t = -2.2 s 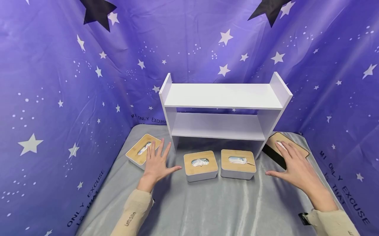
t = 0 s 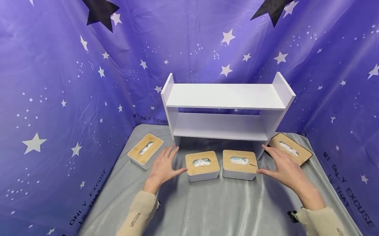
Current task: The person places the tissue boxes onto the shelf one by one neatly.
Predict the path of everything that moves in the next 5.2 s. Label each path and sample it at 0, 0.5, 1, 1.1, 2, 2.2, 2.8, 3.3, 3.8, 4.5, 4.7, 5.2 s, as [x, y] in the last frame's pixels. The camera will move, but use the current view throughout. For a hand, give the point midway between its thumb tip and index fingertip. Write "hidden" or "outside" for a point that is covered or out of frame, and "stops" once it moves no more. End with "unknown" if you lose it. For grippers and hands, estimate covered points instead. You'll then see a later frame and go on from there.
left hand: [185, 158] [186, 160] [187, 163] [188, 163] [190, 165] stops
right hand: [263, 159] [256, 160] [250, 161] [249, 162] [240, 163] [238, 164] [232, 164] [227, 164] [222, 164] [216, 165] stops

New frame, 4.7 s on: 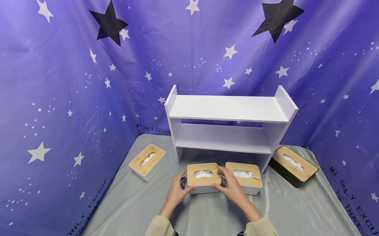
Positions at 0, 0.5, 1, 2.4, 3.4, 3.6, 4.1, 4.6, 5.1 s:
white tissue box with wooden lid: [204, 178] [202, 176] [201, 177] [200, 177] [200, 170] [200, 168] [202, 164] [204, 160] [204, 156]
left hand: [193, 179] [192, 179] [192, 178] [189, 178] [188, 171] [189, 170] [190, 165] [191, 161] [191, 158]
right hand: [217, 176] [218, 178] [217, 178] [216, 180] [218, 172] [218, 171] [221, 167] [223, 163] [222, 159]

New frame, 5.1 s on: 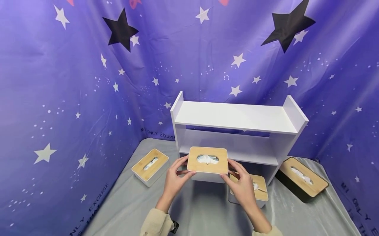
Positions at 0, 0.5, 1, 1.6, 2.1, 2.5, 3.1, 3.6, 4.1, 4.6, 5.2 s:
white tissue box with wooden lid: [208, 163] [208, 159] [208, 155] [207, 150] [204, 145] [204, 144] [202, 141] stops
left hand: [194, 164] [195, 160] [195, 155] [194, 149] [192, 145] [192, 143] [190, 140] [189, 139] [187, 140] [188, 145] [194, 153]
right hand: [227, 167] [227, 163] [227, 157] [225, 152] [222, 147] [221, 145] [219, 141] [217, 139] [216, 139] [216, 141] [219, 147]

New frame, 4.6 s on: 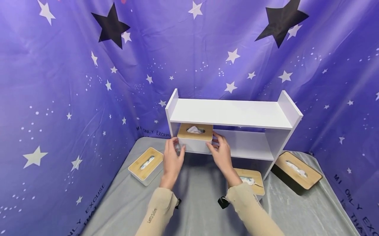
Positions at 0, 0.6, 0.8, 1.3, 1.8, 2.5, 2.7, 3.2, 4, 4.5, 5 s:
left hand: [184, 143] [190, 151] [191, 154] [201, 165] [215, 173] [230, 175] [232, 176] [235, 180] [235, 182] stops
right hand: [212, 138] [215, 145] [219, 147] [228, 154] [242, 160] [261, 169] [264, 171] [269, 177] [266, 184] [264, 188] [263, 188]

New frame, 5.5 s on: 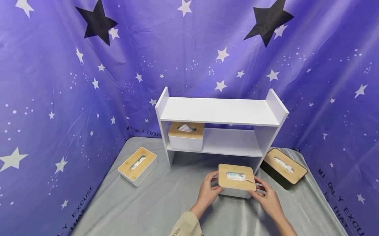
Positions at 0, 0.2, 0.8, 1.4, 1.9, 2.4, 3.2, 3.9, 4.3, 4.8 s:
white tissue box with cracked wooden lid: [237, 180] [237, 179] [238, 175] [237, 173] [239, 171] [241, 168] [241, 161] [240, 152] [240, 149] [239, 144]
left hand: [225, 181] [225, 179] [225, 174] [224, 172] [225, 170] [226, 168] [227, 160] [226, 150] [226, 147] [226, 142]
right hand: [254, 184] [255, 182] [257, 179] [257, 176] [259, 174] [261, 172] [263, 164] [262, 154] [262, 151] [259, 145]

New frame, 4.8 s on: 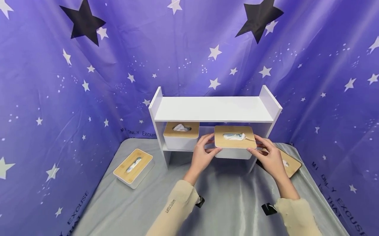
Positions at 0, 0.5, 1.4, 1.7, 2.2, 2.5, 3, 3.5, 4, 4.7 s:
left hand: [221, 140] [221, 139] [221, 137] [221, 137] [221, 137] [222, 138] [220, 142] [220, 149] [216, 156] [198, 162]
right hand: [254, 142] [253, 141] [254, 139] [253, 139] [253, 140] [253, 140] [254, 144] [254, 151] [242, 162] [228, 166]

